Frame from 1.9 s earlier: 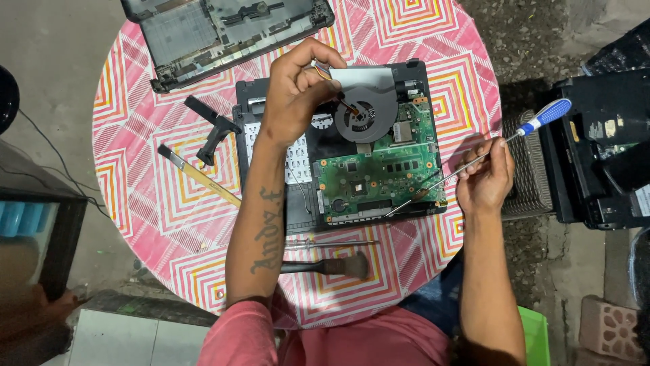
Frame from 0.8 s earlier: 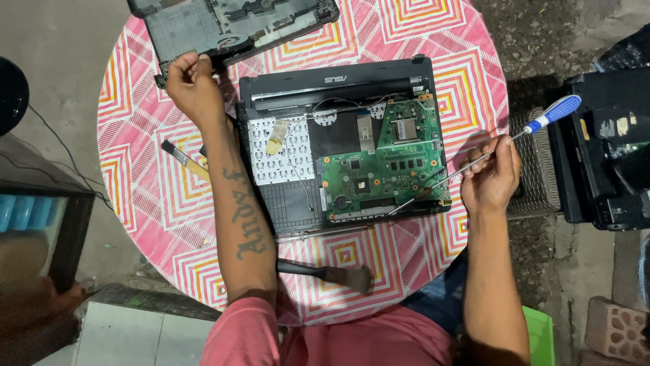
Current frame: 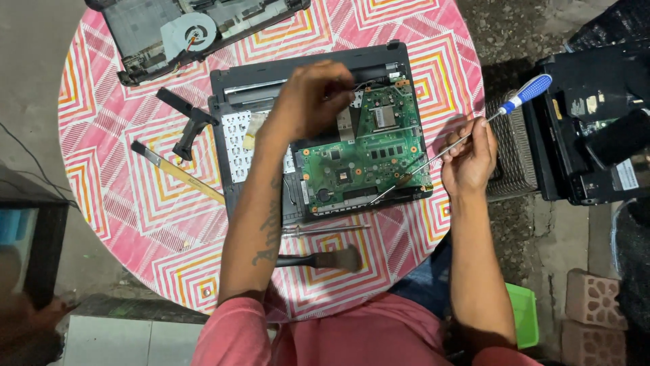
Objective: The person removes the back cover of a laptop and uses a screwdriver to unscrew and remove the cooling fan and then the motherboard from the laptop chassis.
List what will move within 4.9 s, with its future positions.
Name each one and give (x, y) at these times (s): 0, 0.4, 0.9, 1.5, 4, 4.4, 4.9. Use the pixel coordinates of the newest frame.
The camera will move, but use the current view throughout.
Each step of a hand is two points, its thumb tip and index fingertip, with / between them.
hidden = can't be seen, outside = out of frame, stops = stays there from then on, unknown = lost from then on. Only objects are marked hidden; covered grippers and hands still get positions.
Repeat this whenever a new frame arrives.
long screwdriver with blue and white handle: (473, 132) (474, 130) (478, 132) (479, 45) hidden (465, 43) (455, 48)
left hand: (348, 96)/(353, 94) (383, 132)/(384, 109) (378, 120)/(380, 111) (378, 124)/(384, 119) (397, 115)/(411, 107) (405, 118)/(403, 107) (408, 118)/(399, 104)
right hand: (481, 119)/(463, 135) (486, 120)/(465, 135) (490, 120)/(468, 134) (477, 37)/(473, 58) unknown

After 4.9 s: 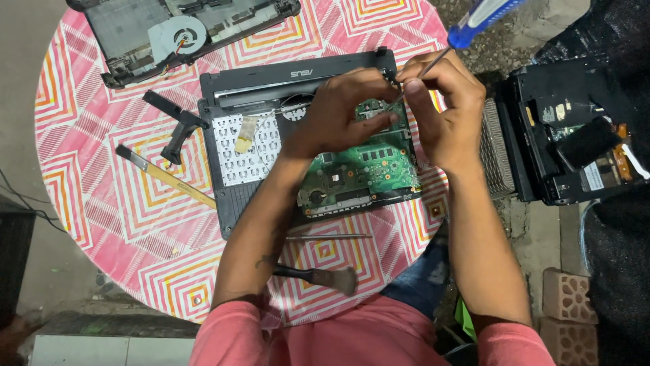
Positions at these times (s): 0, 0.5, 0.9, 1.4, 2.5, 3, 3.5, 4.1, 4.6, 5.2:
long screwdriver with blue and white handle: (447, 52) (472, 59) (459, 56) (463, 55) (525, 61) (514, 66) (523, 63) (530, 64) (503, 50) (485, 38)
left hand: (402, 118)/(392, 106) (404, 114)/(391, 109) (406, 120)/(388, 104) (400, 122)/(390, 108) (366, 137)/(364, 132) (360, 130)/(358, 129) (372, 96)/(366, 105) (388, 106)/(380, 118) (352, 111)/(365, 115) (351, 105)/(368, 110)
right hand: (412, 80)/(400, 80) (413, 80)/(400, 78) (411, 81)/(393, 73) (407, 86)/(390, 78) (472, 71)/(448, 94) (467, 72)/(448, 95) (464, 69)/(438, 94) (466, 71)/(439, 95) (438, 66)/(424, 85) (423, 64)/(413, 84)

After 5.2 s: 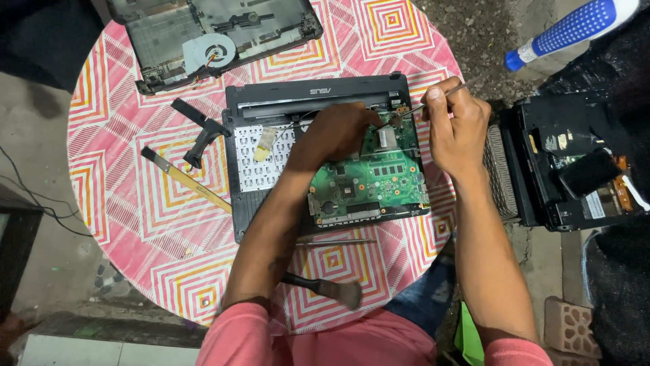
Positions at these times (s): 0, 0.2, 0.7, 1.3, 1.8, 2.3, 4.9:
long screwdriver with blue and white handle: (496, 69) (498, 65) (495, 65) (485, 62) (471, 39) (453, 37) (446, 43)
left hand: (366, 123)/(381, 129) (367, 125)/(381, 129) (364, 127)/(381, 129) (363, 131)/(381, 129) (371, 118)/(383, 112) (395, 105)/(397, 106) (403, 105)/(389, 110)
right hand: (438, 89)/(428, 106) (440, 86)/(429, 104) (436, 86)/(429, 105) (420, 83)/(421, 103) (416, 75)/(418, 97) (427, 67)/(446, 42) outside

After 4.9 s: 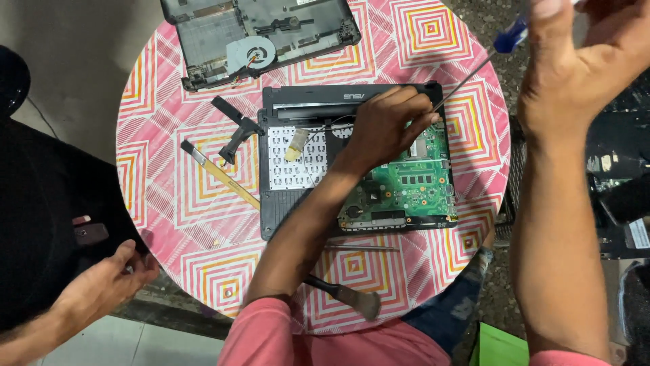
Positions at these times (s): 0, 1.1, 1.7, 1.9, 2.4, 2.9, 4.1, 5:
long screwdriver with blue and white handle: (491, 55) (495, 57) (493, 47) (500, 59) (545, 45) (595, 58) (593, 82) (577, 76)
left hand: (439, 114)/(423, 118) (440, 116)/(422, 116) (436, 115)/(428, 114) (441, 117)/(427, 114) (417, 107)/(423, 106) (400, 136)/(400, 135) (427, 128)/(433, 127) (422, 134)/(423, 132)
right hand: outside (454, 90)/(453, 96) (444, 92)/(441, 96) (440, 95)/(439, 100) (479, 84)/(470, 94) (514, 90)/(495, 99) (525, 102)/(507, 115) (508, 105)/(493, 112)

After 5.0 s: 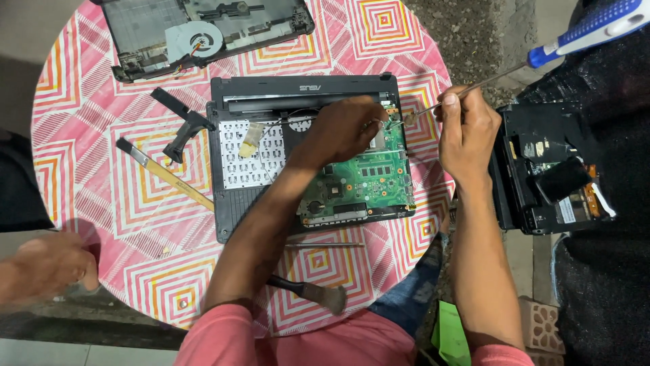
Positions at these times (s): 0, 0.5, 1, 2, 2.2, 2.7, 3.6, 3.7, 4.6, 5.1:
long screwdriver with blue and white handle: (516, 68) (525, 59) (516, 59) (516, 60) (515, 60) (517, 67) (503, 55) (501, 52) (486, 46) (487, 50)
left hand: (380, 126)/(380, 124) (380, 124)/(392, 115) (375, 130)/(403, 115) (375, 135)/(401, 113) (377, 134)/(401, 115) (378, 136)/(402, 117) (421, 109)/(423, 109) (420, 109)/(417, 115) (420, 109)/(415, 104) (425, 105)/(415, 104)
right hand: (457, 96)/(444, 103) (464, 90)/(451, 97) (456, 93)/(444, 101) (457, 93)/(444, 102) (455, 94)/(444, 103) (456, 97)/(443, 105) (568, 22)/(609, 1) outside/(595, 0) (440, 78)/(437, 88) (434, 81)/(436, 96)

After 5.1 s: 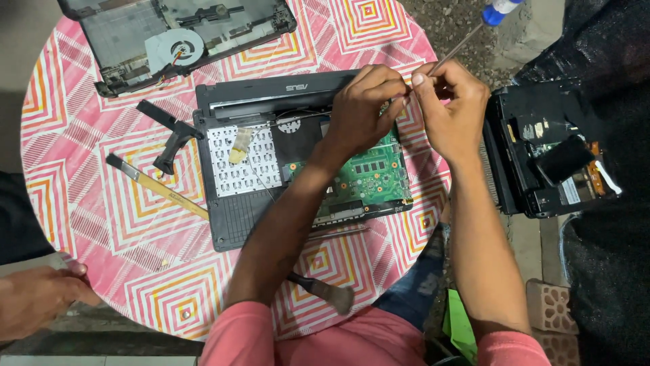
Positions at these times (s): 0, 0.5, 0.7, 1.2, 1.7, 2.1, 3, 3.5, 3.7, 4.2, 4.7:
long screwdriver with blue and white handle: (470, 36) (471, 32) (470, 35) (489, 40) (482, 34) (528, 43) (539, 53) (515, 63) (529, 62) (514, 64) (512, 66)
left hand: (411, 97)/(402, 96) (406, 100)/(405, 92) (406, 100)/(401, 91) (410, 103)/(412, 95) (408, 103)/(411, 93) (376, 117)/(385, 109) (408, 99)/(407, 106) (417, 123)/(419, 120) (422, 125)/(425, 123) (420, 126)/(420, 125) (421, 125)/(418, 125)
right hand: (419, 72)/(423, 87) (418, 76)/(419, 88) (418, 77)/(419, 88) (425, 78)/(418, 80) (424, 80)/(424, 87) (455, 78)/(442, 87) (458, 83)/(441, 92) (488, 73)/(487, 57) (524, 59)/(562, 24) (523, 54)/(637, 33) (547, 42)/(611, 32)

